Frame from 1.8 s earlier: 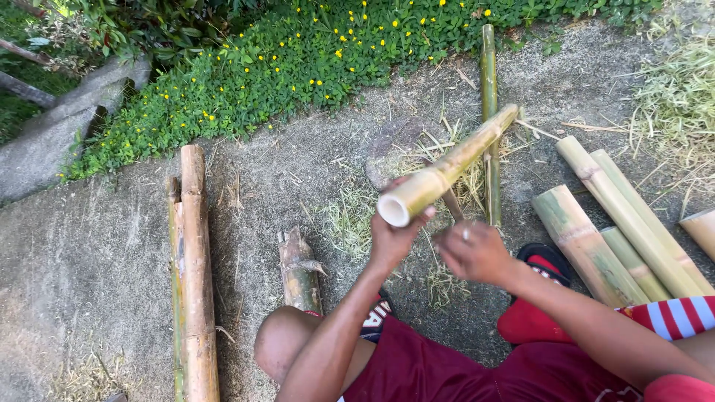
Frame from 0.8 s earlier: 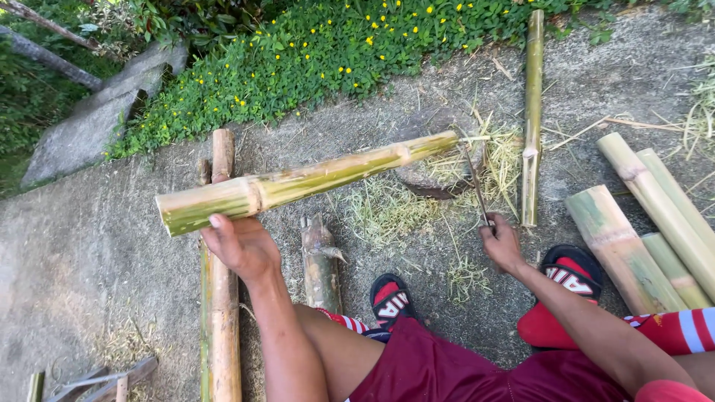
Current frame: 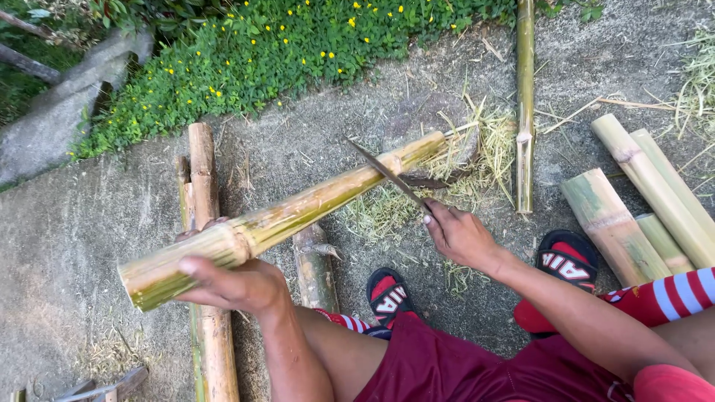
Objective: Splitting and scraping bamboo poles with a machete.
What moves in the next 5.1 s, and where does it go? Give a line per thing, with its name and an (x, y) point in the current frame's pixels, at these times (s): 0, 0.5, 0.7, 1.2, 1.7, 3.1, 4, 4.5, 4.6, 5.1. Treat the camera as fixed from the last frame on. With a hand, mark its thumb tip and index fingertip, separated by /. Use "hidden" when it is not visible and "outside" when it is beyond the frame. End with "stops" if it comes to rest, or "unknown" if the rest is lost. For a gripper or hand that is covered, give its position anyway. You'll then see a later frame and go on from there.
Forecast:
partly scraped green bamboo pole: (290, 217) (299, 232) (299, 232) (309, 234) (309, 240) (309, 246) (306, 242) (305, 242) stops
machete: (393, 179) (388, 182) (394, 180) (417, 175) (385, 189) (401, 174) (410, 167) (415, 170) (401, 176) (408, 173)
left hand: (185, 263)/(150, 271) (209, 269)/(133, 288) (216, 268)/(148, 292) (236, 274)/(173, 296) (234, 276)/(172, 298) (239, 283)/(178, 300) (241, 284)/(178, 300) (237, 284)/(174, 297) stops
right hand: (429, 222)/(424, 202) (429, 220)/(426, 202) (432, 215)/(432, 204) (442, 204)/(444, 208) (439, 211)/(440, 200) (444, 209)/(451, 214) (450, 202)/(449, 207) (444, 211)/(448, 209) (447, 208)/(452, 207) (451, 200)/(457, 206)

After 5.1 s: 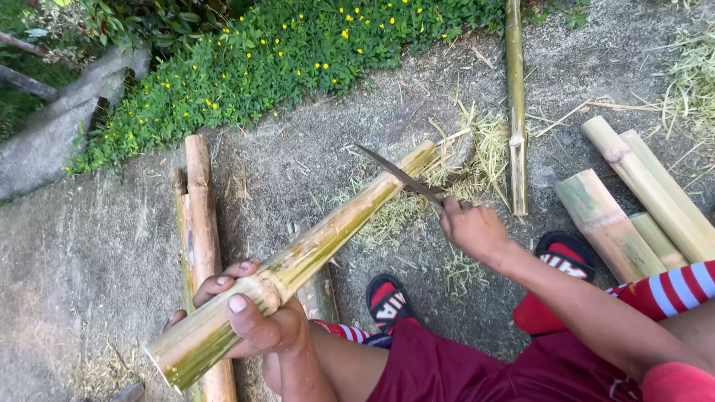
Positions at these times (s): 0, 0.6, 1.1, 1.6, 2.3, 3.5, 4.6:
machete: (403, 178) (426, 167) (459, 167) (400, 184) (408, 182) (400, 175) (401, 176)
left hand: (229, 298)/(167, 315) (240, 294)/(182, 306) (237, 296)/(181, 305) (228, 301)/(176, 307) (228, 301)/(175, 309) (229, 305)/(176, 311) (229, 293)/(173, 302)
right hand: (447, 204)/(453, 209) (455, 205)/(464, 214) (479, 197)/(485, 204) (444, 219)/(445, 217) (449, 210)/(448, 215) (442, 210)/(442, 210) (444, 216)/(449, 214)

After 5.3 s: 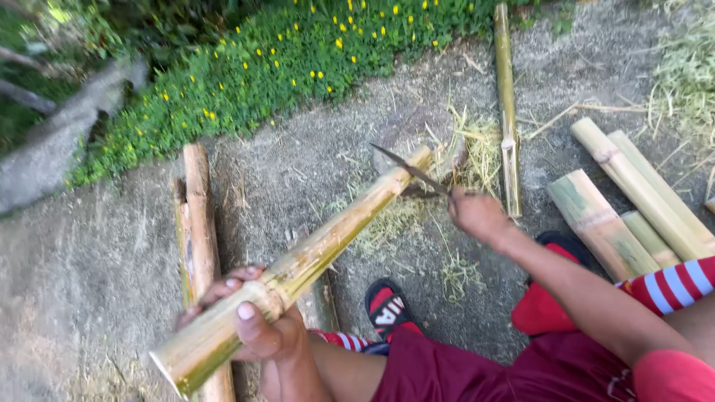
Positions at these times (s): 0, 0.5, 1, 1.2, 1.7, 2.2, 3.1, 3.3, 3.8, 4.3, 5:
partly scraped green bamboo pole: (299, 266) (298, 268) (294, 266) (291, 254) (292, 259) (298, 255) (295, 262) (297, 255) (300, 255) (301, 262) (305, 261)
machete: (413, 171) (425, 169) (450, 173) (455, 175) (411, 203) (400, 194) (392, 186) (406, 168) (407, 182) (413, 191) (381, 202)
left hand: (238, 309)/(185, 319) (236, 303)/(186, 306) (230, 301)/(187, 307) (220, 292)/(177, 299) (226, 301)/(173, 305) (237, 308)/(193, 307) (233, 302)/(190, 302) (240, 304)/(197, 307) (243, 306)/(203, 308) (246, 307)/(202, 308) (251, 306)/(207, 307)
right hand: (449, 197)/(457, 195) (456, 197)/(465, 199) (476, 206)/(478, 195) (473, 212)/(481, 208) (427, 229)/(422, 216) (430, 231)/(433, 215) (431, 230)/(434, 214) (439, 211)/(448, 209) (435, 216)/(441, 207) (437, 224)/(440, 217) (429, 231)/(436, 226)

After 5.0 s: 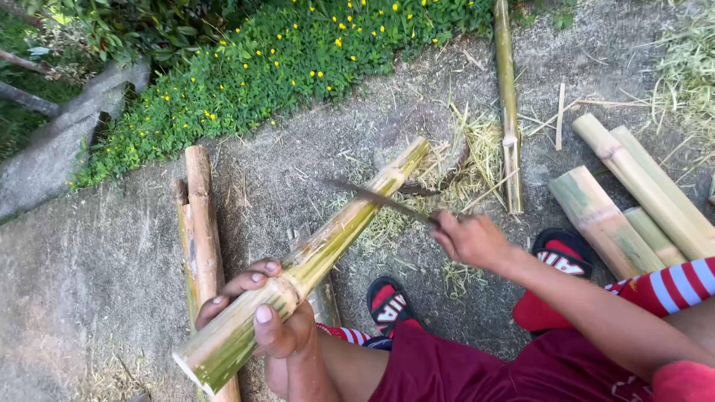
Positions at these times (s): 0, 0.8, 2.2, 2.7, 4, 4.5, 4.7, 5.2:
partly scraped green bamboo pole: (309, 258) (315, 247) (298, 263) (292, 262) (293, 259) (290, 263) (288, 259) (294, 260)
machete: (384, 201) (411, 170) (404, 203) (377, 218) (399, 208) (410, 197) (391, 196) (400, 191)
left hand: (255, 302)/(211, 302) (264, 295)/(221, 299) (226, 308)/(189, 305) (220, 301)/(175, 311) (223, 294)/(183, 300) (221, 295)/(175, 305) stops
right hand: (433, 231)/(439, 225) (450, 207)/(461, 202) (444, 227)/(449, 222) (423, 240)/(423, 227) (427, 232)/(431, 222) (434, 225)/(437, 217) (432, 230)/(434, 219) (436, 226)/(440, 219)

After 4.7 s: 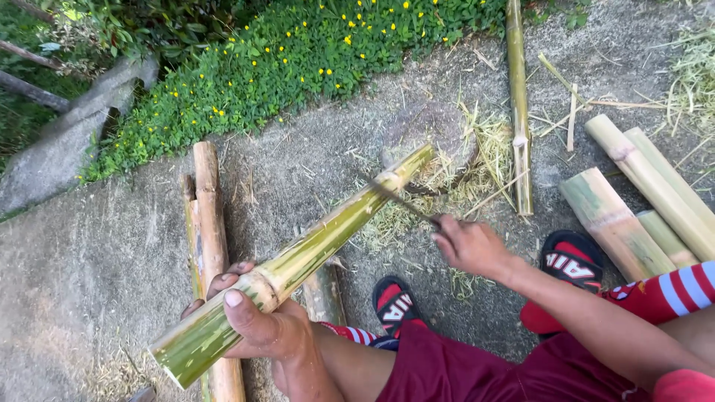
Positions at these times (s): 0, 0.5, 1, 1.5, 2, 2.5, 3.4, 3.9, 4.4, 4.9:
machete: (400, 201) (409, 196) (419, 186) (396, 205) (449, 199) (406, 189) (402, 208) (419, 190) (385, 205) (440, 178)
left hand: (233, 294)/(195, 300) (233, 293)/(190, 301) (232, 298)/(192, 306) (236, 289)/(196, 294) (208, 298)/(202, 289) (232, 289)/(177, 301) (230, 291)/(174, 303) (233, 288)/(176, 302) (226, 295)/(171, 307) (230, 293)/(176, 306)
right hand: (440, 235)/(442, 225) (445, 231)/(448, 225) (446, 224)/(454, 223) (441, 230)/(445, 221) (469, 222)/(471, 216) (436, 233)/(441, 225) (434, 240)/(433, 230) (437, 232)/(438, 224) (431, 234)/(433, 229) (460, 211)/(467, 211)

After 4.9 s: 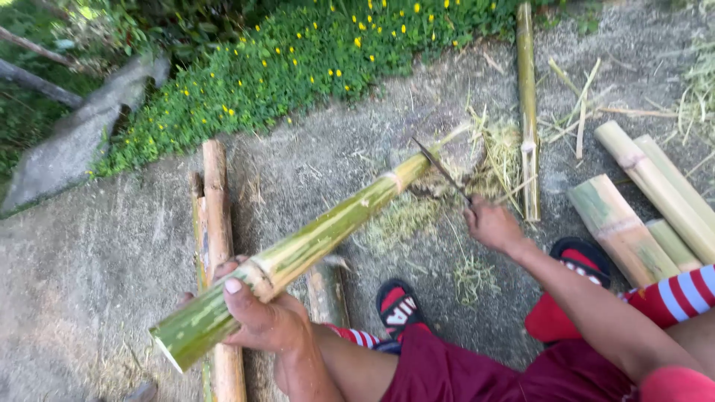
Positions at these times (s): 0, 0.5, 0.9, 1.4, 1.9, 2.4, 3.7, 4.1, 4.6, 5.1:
partly scraped green bamboo pole: (299, 252) (296, 251) (298, 248) (295, 246) (300, 247) (300, 249) (320, 249) (328, 256) (322, 259) (321, 255)
machete: (442, 171) (454, 179) (398, 193) (396, 200) (364, 214) (366, 222) (406, 179) (420, 183) (378, 219) (422, 195)
left hand: (230, 287)/(178, 300) (229, 286)/(200, 286) (229, 290)/(188, 289) (232, 287)/(200, 283) (237, 290)/(191, 290) (241, 287)/(192, 290) (275, 308)/(234, 298) (288, 309)/(248, 300) (281, 312)/(243, 298) (281, 313)/(245, 301)
right hand: (463, 204)/(469, 205) (473, 213)/(474, 216) (432, 230)/(436, 224) (428, 233)/(427, 227) (417, 254)/(417, 236) (419, 252)/(417, 245) (442, 223)/(444, 220) (446, 220)/(451, 222) (429, 258)/(428, 243) (446, 220)/(449, 215)

